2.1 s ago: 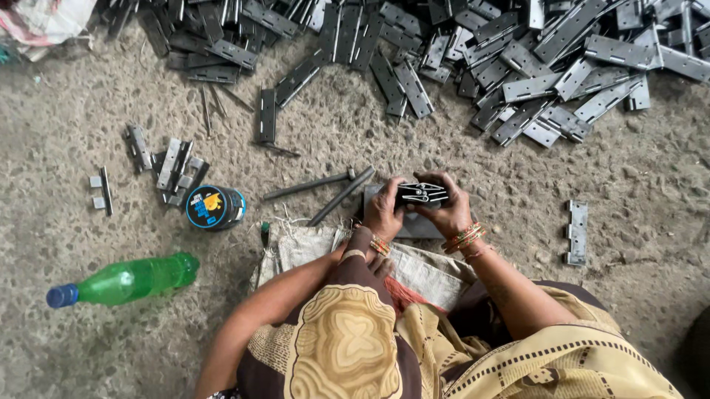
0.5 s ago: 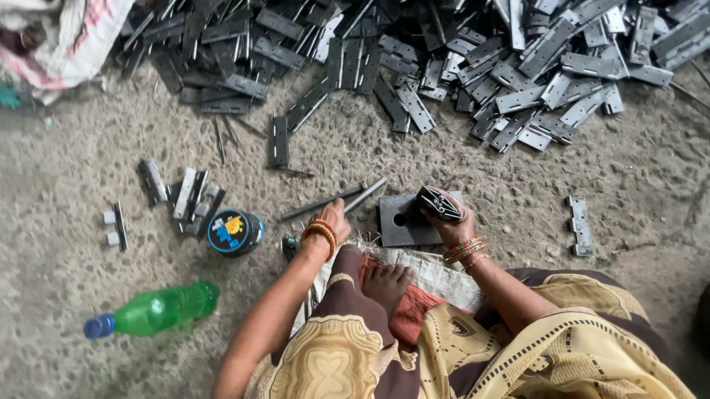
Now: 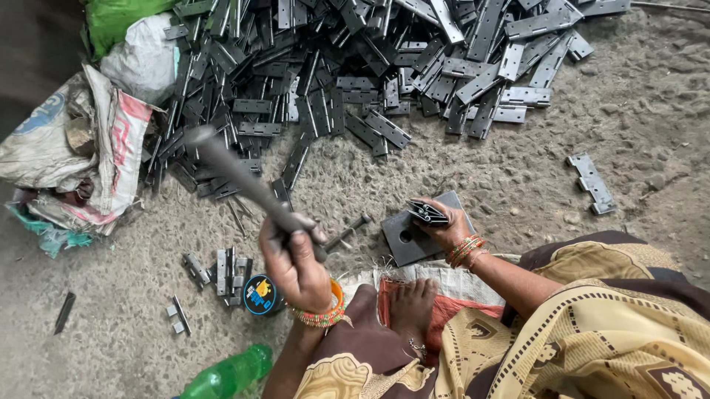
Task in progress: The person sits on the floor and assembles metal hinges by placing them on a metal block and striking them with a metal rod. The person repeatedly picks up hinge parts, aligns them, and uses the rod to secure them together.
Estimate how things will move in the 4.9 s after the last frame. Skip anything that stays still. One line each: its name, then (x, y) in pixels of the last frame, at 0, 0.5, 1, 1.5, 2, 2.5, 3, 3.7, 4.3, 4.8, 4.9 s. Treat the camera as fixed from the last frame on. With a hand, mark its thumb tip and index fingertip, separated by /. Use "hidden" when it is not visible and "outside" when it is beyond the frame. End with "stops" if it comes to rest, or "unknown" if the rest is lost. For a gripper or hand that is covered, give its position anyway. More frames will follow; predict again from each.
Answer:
bundle of steel hinges: (428, 213) (431, 213) (430, 216) (425, 219) (428, 219) (433, 221) (427, 226) (426, 219) (428, 242) (423, 235) (430, 234)
thick metal rod: (255, 191) (421, 225) (421, 218) (359, 211) (386, 197) (402, 217) (423, 229) (398, 241) (347, 283) (335, 248) (335, 248)
left hand: (301, 240)/(293, 222) (407, 257)/(404, 241) (400, 249)/(397, 230) (373, 240)/(363, 217) (382, 246)/(377, 226) (391, 250)/(390, 233) (412, 255)/(410, 240) (403, 266)/(401, 253) (349, 284)/(346, 283) (370, 284)/(366, 275) (375, 282)/(372, 272)
right hand: (415, 224)/(414, 203) (419, 226)/(418, 205) (420, 225)/(419, 205) (415, 227)/(415, 210) (418, 227)/(417, 210) (419, 226)/(420, 212) (422, 230)/(416, 212) (425, 226)/(424, 213) (429, 246)/(422, 224) (425, 238)/(423, 219) (430, 236)/(428, 219)

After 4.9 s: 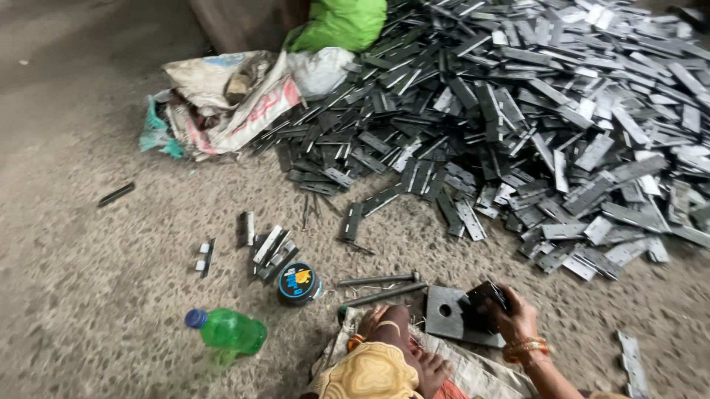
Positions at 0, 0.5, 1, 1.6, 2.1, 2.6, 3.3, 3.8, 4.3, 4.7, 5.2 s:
bundle of steel hinges: (487, 300) (512, 280) (561, 267) hidden hidden hidden hidden hidden hidden hidden hidden
metal block with a hole: (465, 317) (465, 317) (465, 317) (465, 317) (465, 317) (465, 317) (457, 285) (457, 279) (461, 276) (458, 280) (459, 272)
steel hinge: (470, 219) (470, 219) (470, 219) (470, 219) (470, 219) (470, 219) (470, 219) (459, 191) (473, 180) (489, 166) (473, 266)
left hand: (403, 315)/(403, 305) (438, 328)/(446, 315) (445, 323)/(452, 310) (451, 325)/(458, 314) (411, 343)/(417, 333) (376, 361)/(381, 352) (415, 229)/(422, 228) (452, 219)/(464, 213) (466, 217)/(472, 215) (467, 203)/(459, 196) (455, 292)/(446, 288)
right hand: (487, 301)/(491, 287) (533, 270)/(544, 273) (592, 274)/(599, 269) unknown

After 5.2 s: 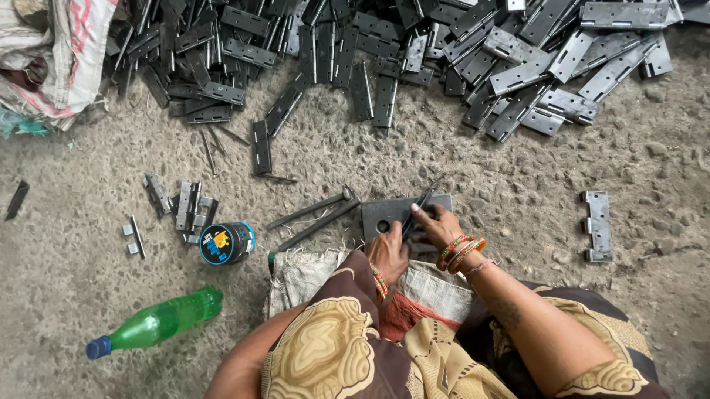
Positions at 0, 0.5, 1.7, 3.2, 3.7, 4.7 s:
steel hinge: (385, 102) (385, 102) (376, 93) (282, 157) (392, 209) (429, 205)
left hand: (409, 239)/(399, 235) (404, 217)/(407, 219) (379, 115)/(374, 105) (313, 177)/(300, 167) (381, 236)/(379, 231) (414, 224)/(410, 221)
right hand: (415, 207)/(419, 208) (422, 198)/(422, 189) (427, 217)/(433, 202) (445, 191)/(449, 177) (404, 202)/(409, 201) (441, 191)/(431, 199)

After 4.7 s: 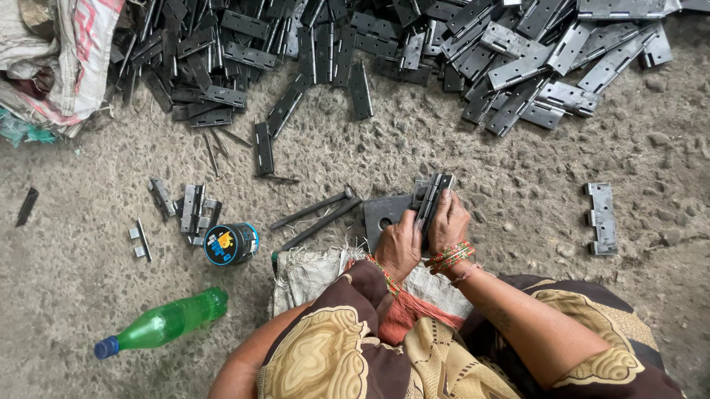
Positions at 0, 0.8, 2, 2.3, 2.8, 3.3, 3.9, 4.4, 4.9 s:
steel hinge: (434, 203) (419, 212) (429, 215) (430, 216) (437, 212) stops
steel hinge: (481, 102) (481, 102) (481, 102) (481, 102) (481, 102) (482, 93) (388, 159) (298, 86) (385, 208)
left hand: (420, 223)/(416, 219) (402, 212)/(403, 206) (414, 238)/(404, 238) (414, 231)/(405, 220) (463, 140)/(458, 127) (473, 112)/(470, 93) (381, 168)/(381, 163) (326, 129)/(313, 115) (383, 233)/(374, 225)
right hand: (446, 189)/(437, 197) (441, 183)/(433, 203) (453, 182)/(457, 180) (455, 179)/(459, 180) (507, 173)/(497, 168) (514, 171)/(502, 162) (491, 170)/(478, 167) (487, 168)/(477, 166) (448, 186)/(446, 182)

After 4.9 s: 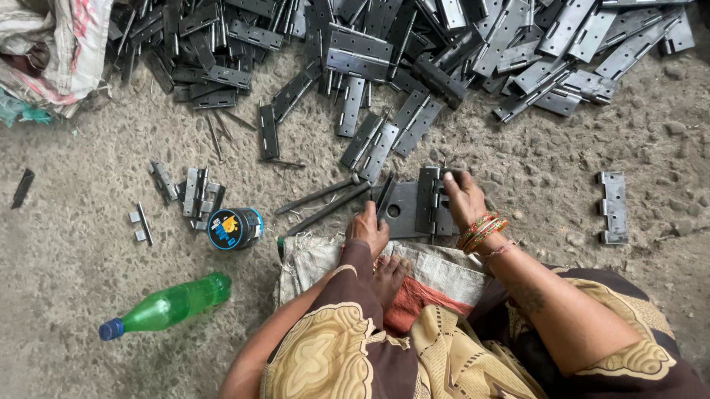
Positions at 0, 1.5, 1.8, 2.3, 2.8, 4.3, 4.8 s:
steel hinge: (384, 199) (446, 205) stops
steel hinge: (379, 152) (379, 152) (370, 153) (310, 115) (383, 198) (435, 211) (431, 213)
left hand: (382, 224)/(373, 216) (376, 179)/(369, 153) (363, 165)/(364, 162) (330, 156)/(315, 136) (379, 226)/(369, 210) (436, 246)/(427, 222) (359, 165)/(351, 148)
right hand: (449, 177)/(446, 173) (451, 198)/(458, 182) (457, 190)/(467, 177) (461, 179)/(460, 165) (445, 191)/(443, 179) (457, 187)/(468, 170) (458, 187)/(465, 169)

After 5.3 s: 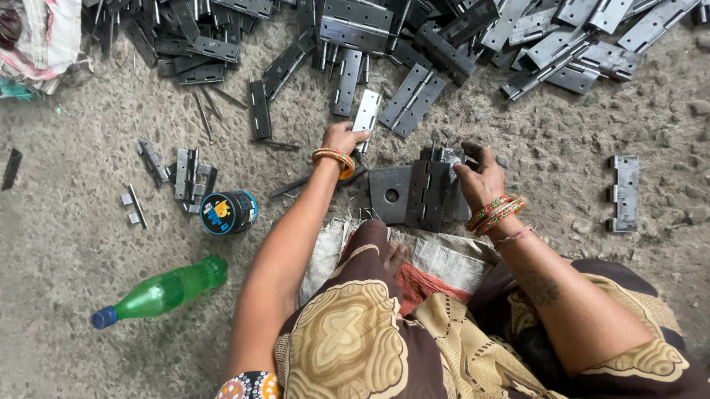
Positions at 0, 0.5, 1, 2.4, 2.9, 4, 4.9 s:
steel hinge: (443, 188) (443, 188) (443, 188) (443, 188) (443, 188) (437, 171) (410, 209)
steel hinge: (442, 186) (442, 186) (442, 186) (442, 186) (442, 186) (437, 170) (410, 209)
steel hinge: (450, 186) (452, 188) (448, 185) (464, 186) (464, 186) (449, 165) (428, 201)
steel hinge: (429, 194) (429, 194) (429, 194) (429, 194) (429, 194) (433, 171) (406, 210)
steel hinge: (365, 120) (290, 125) (385, 181) (377, 211) (405, 206) (410, 179) (371, 225)
left hand: (368, 136)/(362, 133) (325, 152)/(308, 138) (386, 202)/(374, 193) (388, 210)/(383, 209) (426, 215)/(414, 210) (433, 195)/(417, 159) (411, 222)/(395, 186)
right hand: (460, 165)/(468, 144) (470, 159)/(477, 138) (451, 166)/(461, 147) (502, 160)/(506, 159) (485, 152)/(478, 171) (425, 182)/(444, 152) (395, 224)/(411, 168)

